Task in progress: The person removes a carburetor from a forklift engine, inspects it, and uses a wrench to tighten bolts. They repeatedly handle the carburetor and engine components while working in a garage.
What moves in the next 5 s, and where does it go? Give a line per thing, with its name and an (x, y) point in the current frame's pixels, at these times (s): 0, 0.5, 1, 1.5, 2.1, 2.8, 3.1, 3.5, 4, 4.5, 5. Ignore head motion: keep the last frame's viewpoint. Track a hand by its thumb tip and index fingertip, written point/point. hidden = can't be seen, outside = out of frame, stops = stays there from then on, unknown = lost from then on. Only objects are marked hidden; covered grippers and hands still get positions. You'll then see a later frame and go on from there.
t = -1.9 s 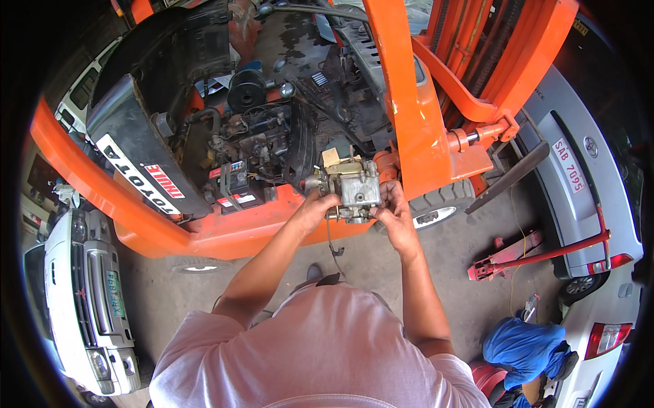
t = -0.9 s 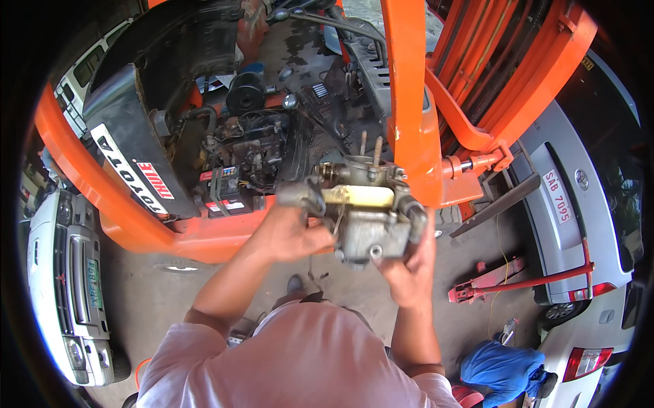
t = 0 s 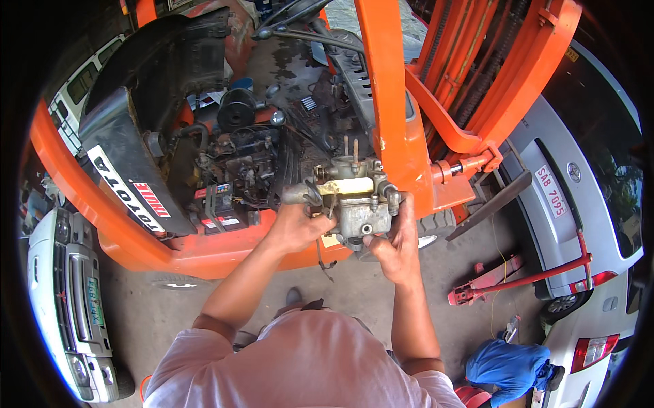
metal carburetor: (355, 200) (352, 209) (357, 215) (353, 228) (341, 228) (341, 226) (337, 229) (327, 230) (325, 236) (339, 240) (365, 233)
left hand: (332, 216)/(338, 202) (335, 218)/(341, 205) (343, 233)/(341, 201) (333, 229)/(337, 205) (329, 242)/(325, 211) (327, 242)/(327, 222) (322, 240)/(326, 224) (312, 235)/(319, 226) (314, 241)/(313, 237) (343, 229)/(327, 246) (320, 201)/(316, 208)
right hand: (369, 238)/(385, 204) (370, 242)/(378, 201) (366, 244)/(378, 213) (364, 248)/(375, 216) (358, 245)/(367, 217) (351, 245)/(359, 227) (354, 246)/(356, 227) (355, 224)/(346, 236) (342, 223)/(351, 218) (371, 218)/(359, 225) (401, 225)/(382, 227)

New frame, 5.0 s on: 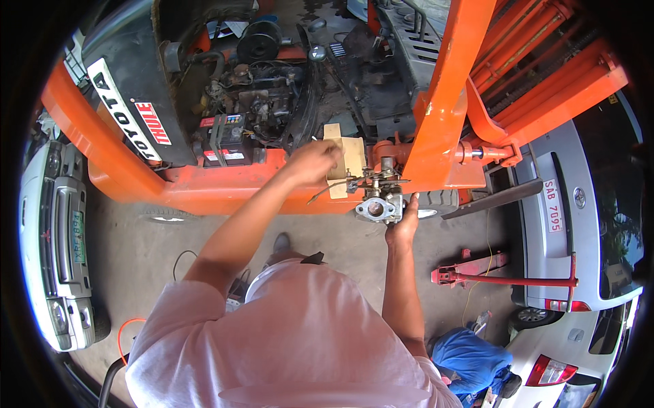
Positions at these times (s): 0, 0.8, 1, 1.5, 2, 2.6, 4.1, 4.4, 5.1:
metal carburetor: (380, 194) (383, 188) (384, 188) (382, 190) (378, 192) (325, 199) (246, 191) (246, 193) (242, 186)
left hand: (345, 150)/(337, 157) (374, 203)/(365, 191) (376, 204)/(368, 191) (368, 206)/(359, 190) (329, 204)/(321, 202) (322, 180)/(310, 177) (246, 186)/(240, 186) (247, 189)/(240, 188) (241, 178)/(239, 179)
right hand: (419, 195)/(398, 192) (419, 193)/(403, 185) (420, 195)/(404, 186) (416, 194)/(398, 187) (416, 190)/(400, 191) (355, 178)/(355, 178) (343, 179)/(341, 179) (342, 171)/(341, 170) (334, 166)/(335, 165)

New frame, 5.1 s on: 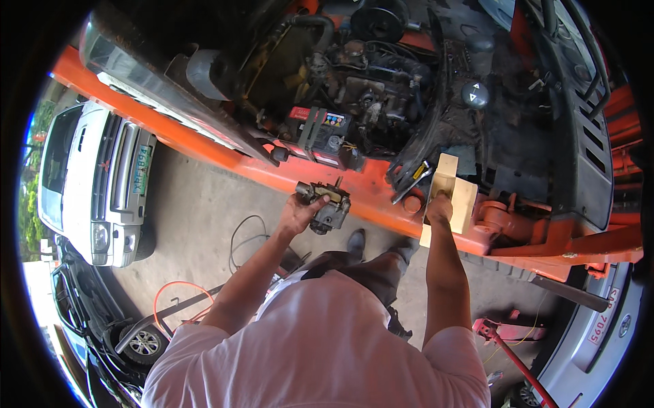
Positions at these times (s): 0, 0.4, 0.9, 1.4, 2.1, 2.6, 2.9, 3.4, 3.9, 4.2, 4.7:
metal carburetor: (327, 205) (333, 204) (348, 207) (355, 202) (357, 193) stops
left hand: (328, 198)/(325, 193) (335, 197)/(332, 189) (350, 203)/(347, 196) (360, 206)/(348, 192) (361, 204)/(348, 172) (363, 200)/(353, 166) (364, 197)/(348, 166) (364, 198)/(348, 170) (364, 171)/(350, 170) (358, 167)/(341, 169) (356, 164)/(340, 167)
right hand: (436, 198)/(437, 196) (450, 227)/(453, 227) (422, 332)/(422, 333) (429, 318)/(427, 320) (428, 337)/(426, 338) (431, 341)/(429, 342) (431, 338)/(429, 340) (432, 334)/(431, 335) (428, 329)/(426, 331) (432, 330)/(431, 331) (428, 329)/(426, 331)

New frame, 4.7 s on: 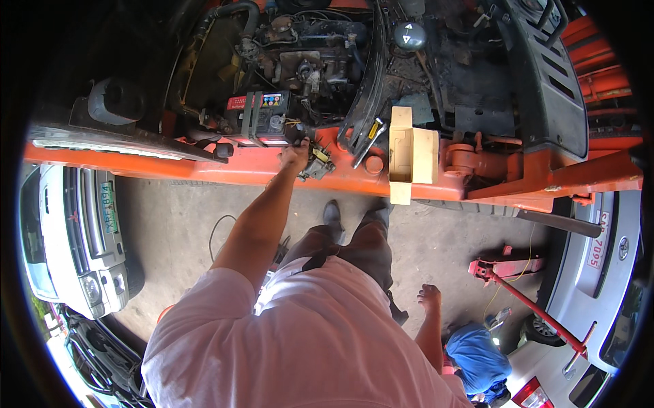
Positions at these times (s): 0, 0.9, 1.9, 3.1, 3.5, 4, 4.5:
chrome ratchet wrench: (369, 146) (369, 146) (386, 131) (336, 180) (360, 174) (360, 176) (374, 159)
left hand: (308, 138)/(293, 145) (306, 146)/(291, 158) (302, 154)/(287, 157) (303, 150)/(291, 154) stops
right hand: (423, 285)/(422, 287) (371, 160)/(372, 160) (378, 136)/(383, 143) (341, 194)/(343, 177) (362, 178)/(359, 179) (357, 181)/(355, 176) (380, 151)/(372, 158)

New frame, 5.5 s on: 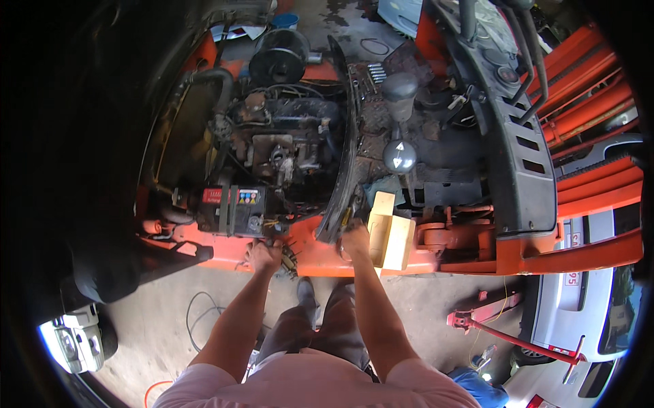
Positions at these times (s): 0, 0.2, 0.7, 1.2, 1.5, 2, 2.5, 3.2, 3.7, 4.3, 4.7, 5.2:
small chrome socket: hidden hidden hidden hidden hidden hidden hidden (436, 110) (437, 223) (300, 259) (302, 261) (319, 266)
left hand: (278, 243)/(263, 244) (278, 240)/(265, 242) (277, 245)/(268, 245) (280, 252)/(272, 241) (278, 250)/(272, 240) (279, 251)/(276, 243) (284, 252)/(274, 239) (278, 243)/(270, 232) (279, 240)/(268, 237) stops
right hand: (349, 231)/(355, 222) (401, 235)/(401, 230) (418, 134)/(418, 134) (400, 110)/(399, 99) (397, 100)/(394, 93) (394, 99)/(396, 92) (392, 98)/(396, 89) (442, 108)/(432, 107) (439, 221)/(436, 214) (301, 256)/(300, 256) (302, 258)/(303, 260) (327, 264)/(321, 258)

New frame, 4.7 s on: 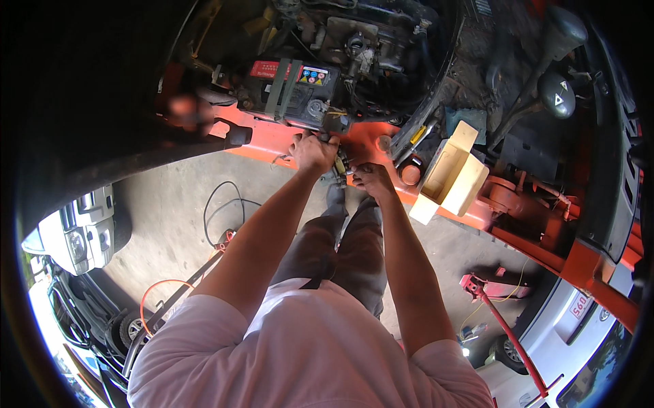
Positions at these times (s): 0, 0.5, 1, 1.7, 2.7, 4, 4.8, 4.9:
metal carburetor: (338, 163) (338, 161) (336, 163) (335, 167) (332, 174) (334, 182) (338, 165) (338, 165)
small chrome socket: (350, 171) (374, 184) (468, 218) (510, 91) hidden hidden hidden hidden
small chrome socket: hidden hidden hidden hidden hidden (501, 41) (534, 92) (552, 131)
left hand: (334, 138)/(318, 136) (334, 138)/(316, 137) (332, 140)/(314, 139) (331, 149)/(323, 138) (324, 154)/(323, 146) (324, 158)/(322, 155) (333, 149)/(320, 134) (331, 150)/(318, 138)
right hand: (352, 168)/(352, 171) (385, 185)/(380, 175) (479, 219)/(476, 210) (508, 73)/(507, 72) (502, 71)/(505, 73) (500, 48)/(502, 40) (533, 88)/(532, 91) (541, 116)/(540, 120)

